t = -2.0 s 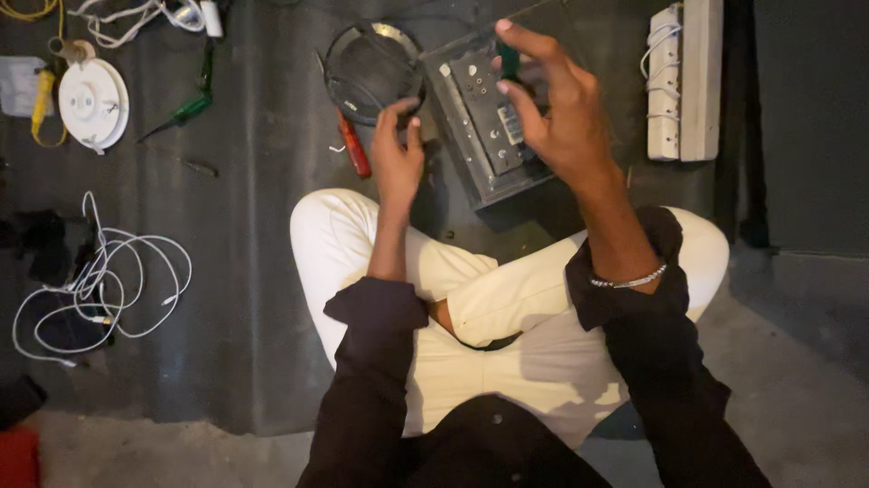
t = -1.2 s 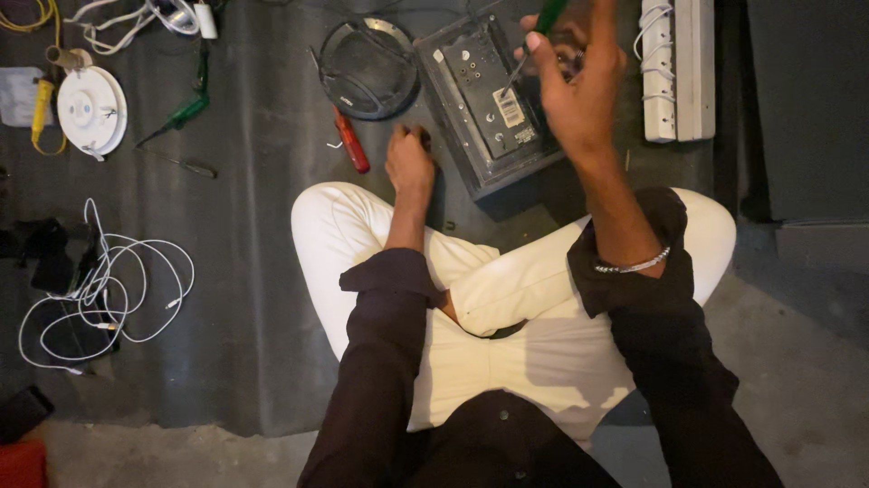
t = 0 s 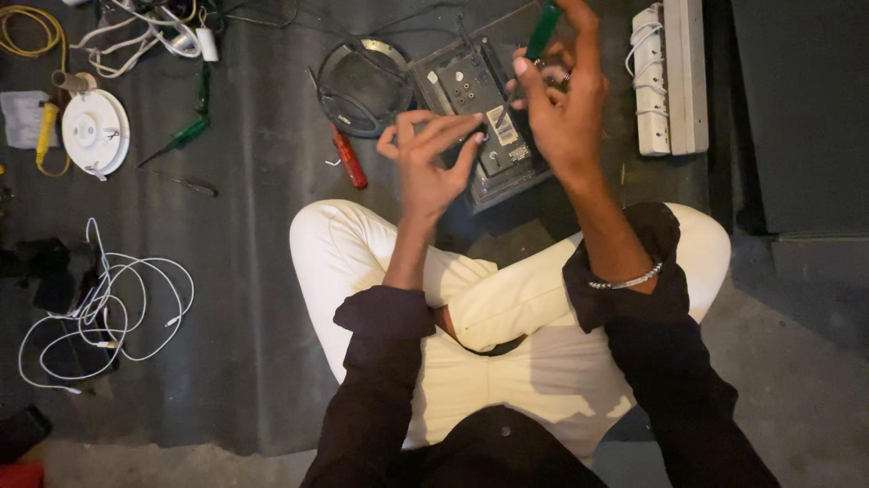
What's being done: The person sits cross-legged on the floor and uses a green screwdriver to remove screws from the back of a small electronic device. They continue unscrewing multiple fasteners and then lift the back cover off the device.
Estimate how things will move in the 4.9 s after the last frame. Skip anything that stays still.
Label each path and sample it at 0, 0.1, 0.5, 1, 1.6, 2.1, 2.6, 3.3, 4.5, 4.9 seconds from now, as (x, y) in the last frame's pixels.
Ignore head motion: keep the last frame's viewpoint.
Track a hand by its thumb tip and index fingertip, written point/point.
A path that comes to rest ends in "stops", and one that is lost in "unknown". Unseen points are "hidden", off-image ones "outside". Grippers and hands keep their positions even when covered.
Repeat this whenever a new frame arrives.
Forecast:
green-handled screwdriver: (535, 47) (535, 50) (533, 50) (532, 54) (532, 54) (533, 53) (537, 52) (544, 39) (501, 117) (498, 129)
right hand: (522, 63)/(559, 12) (520, 62)/(561, 11) (522, 63)/(561, 11) (519, 64)/(559, 10) (520, 64)/(560, 10) (523, 63)/(562, 10) (526, 64)/(570, 7) (531, 55)/outside (483, 136)/(494, 113) (504, 140)/(488, 116)

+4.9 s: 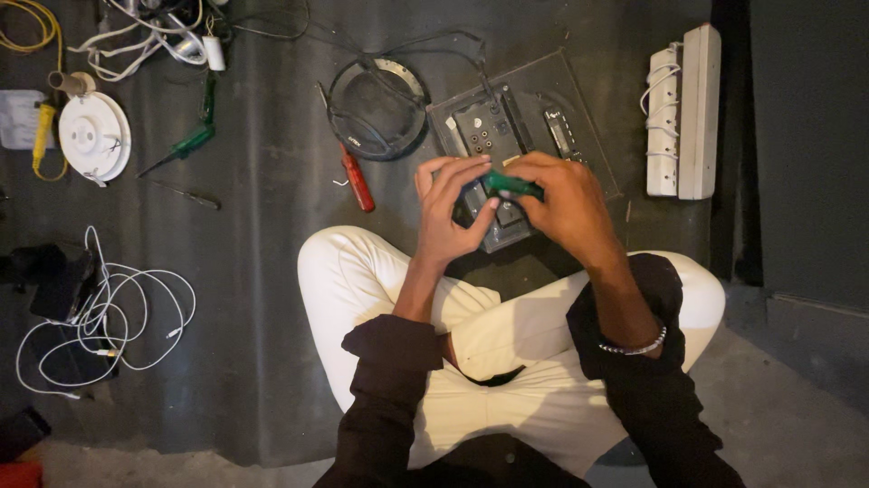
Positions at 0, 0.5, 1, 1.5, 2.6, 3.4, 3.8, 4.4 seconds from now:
left hand: (495, 201)/(488, 166) (489, 195)/(485, 180) (487, 192)/(483, 170) (478, 190)/(477, 162) (480, 191)/(482, 167) (480, 192)/(482, 170) (469, 182)/(468, 166) (447, 224)/(428, 215)

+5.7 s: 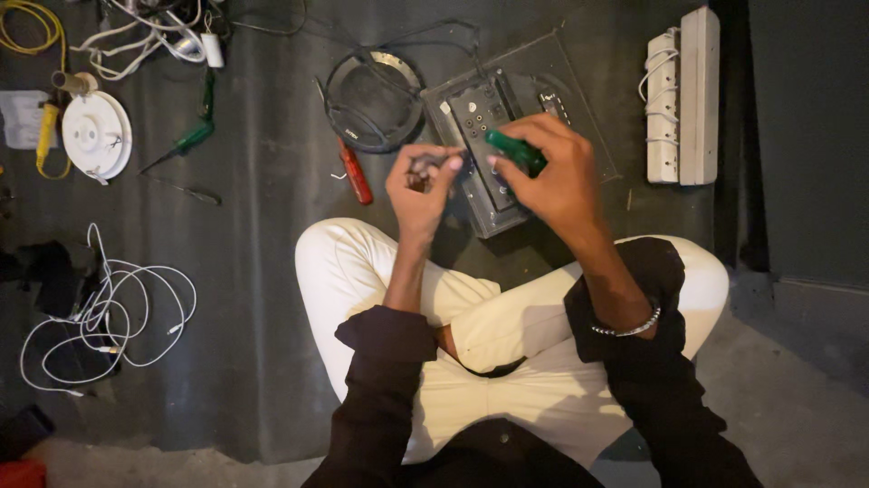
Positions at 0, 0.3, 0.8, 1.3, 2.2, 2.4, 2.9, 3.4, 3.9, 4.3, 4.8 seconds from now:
green-handled screwdriver: (512, 148) (494, 169) (509, 147) (510, 142) (509, 149) (507, 147) (506, 157) (502, 159) stops
left hand: (456, 162)/(440, 153) (466, 169)/(449, 159) (483, 178)/(472, 159) (485, 188)/(478, 160) (481, 182)/(470, 175) (479, 180)/(470, 175) (464, 164)/(462, 152) (482, 175)/(477, 160) (484, 176)/(481, 164) stops
right hand: (496, 159)/(502, 136) (479, 178)/(477, 151) (492, 168)/(484, 153) (496, 163)/(483, 158) (485, 177)/(483, 164) (487, 173)/(482, 158) (493, 171)/(498, 149) (492, 171)/(495, 143) (495, 176)/(494, 152) (497, 171)/(494, 149) (493, 180)/(498, 151)

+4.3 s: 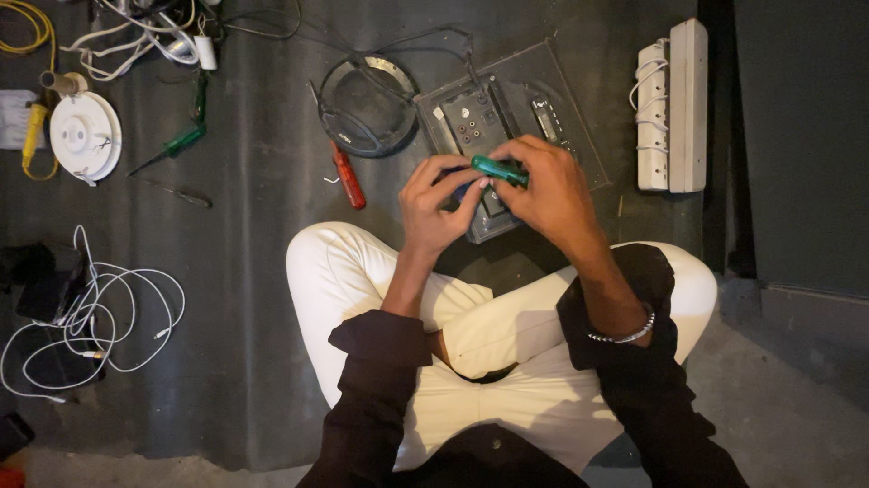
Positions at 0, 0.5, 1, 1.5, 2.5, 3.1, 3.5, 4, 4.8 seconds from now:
green-handled screwdriver: (498, 171) (496, 173) (494, 174) (542, 112) (516, 147) (514, 148) (514, 148) (549, 135) (498, 171)
right hand: (494, 178)/(491, 156) (490, 186)/(495, 159) (491, 186)/(492, 160) (536, 128)/(524, 110) (498, 157)/(505, 135) (493, 159)/(503, 143) (496, 161)/(505, 142) (530, 135)/(537, 106) (496, 185)/(496, 157)

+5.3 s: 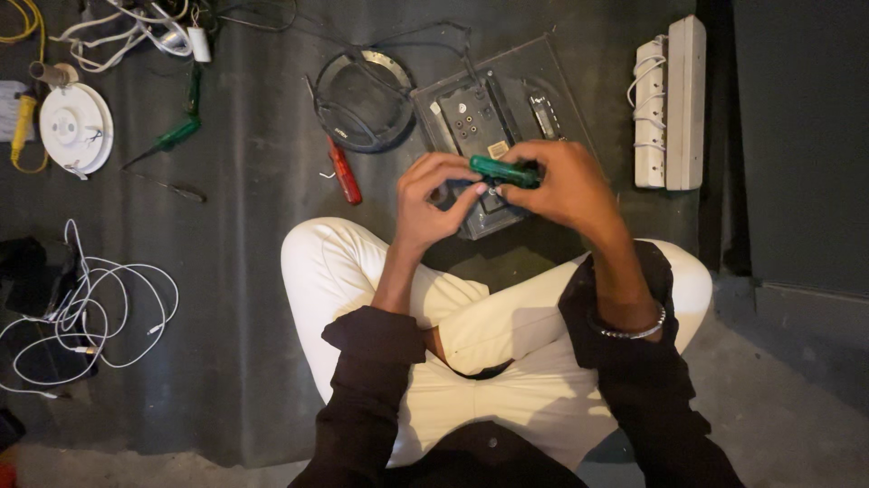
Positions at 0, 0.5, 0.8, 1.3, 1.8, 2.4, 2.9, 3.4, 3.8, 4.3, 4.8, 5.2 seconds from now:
left hand: (481, 187)/(473, 176) (496, 203)/(490, 199) (487, 204)/(472, 201) (489, 201)/(467, 204) (489, 201)/(465, 203) (489, 196)/(465, 202) (484, 193)/(466, 191) (486, 193)/(480, 184) (487, 198)/(477, 195) stops

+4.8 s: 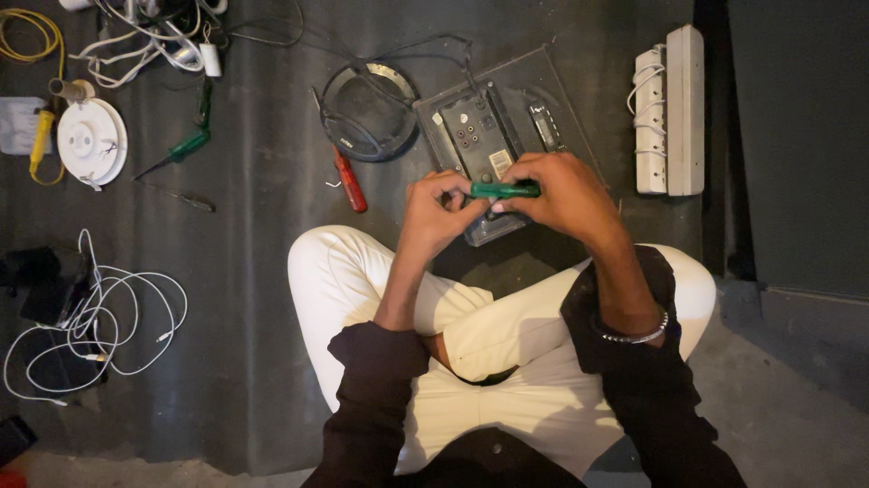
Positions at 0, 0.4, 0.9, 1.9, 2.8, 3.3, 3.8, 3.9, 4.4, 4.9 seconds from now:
green-handled screwdriver: (504, 190) (502, 190) (503, 191) (499, 191) (498, 188) (500, 189) (499, 189) (499, 188) (499, 186) (510, 161)
right hand: (500, 212)/(504, 189) (498, 210)/(507, 184) (497, 208)/(507, 187) (500, 208)/(500, 189) (497, 210)/(495, 183) (488, 209)/(509, 182) (494, 213)/(493, 182) (497, 212)/(498, 182) (493, 208)/(502, 176) (496, 186)/(502, 173)

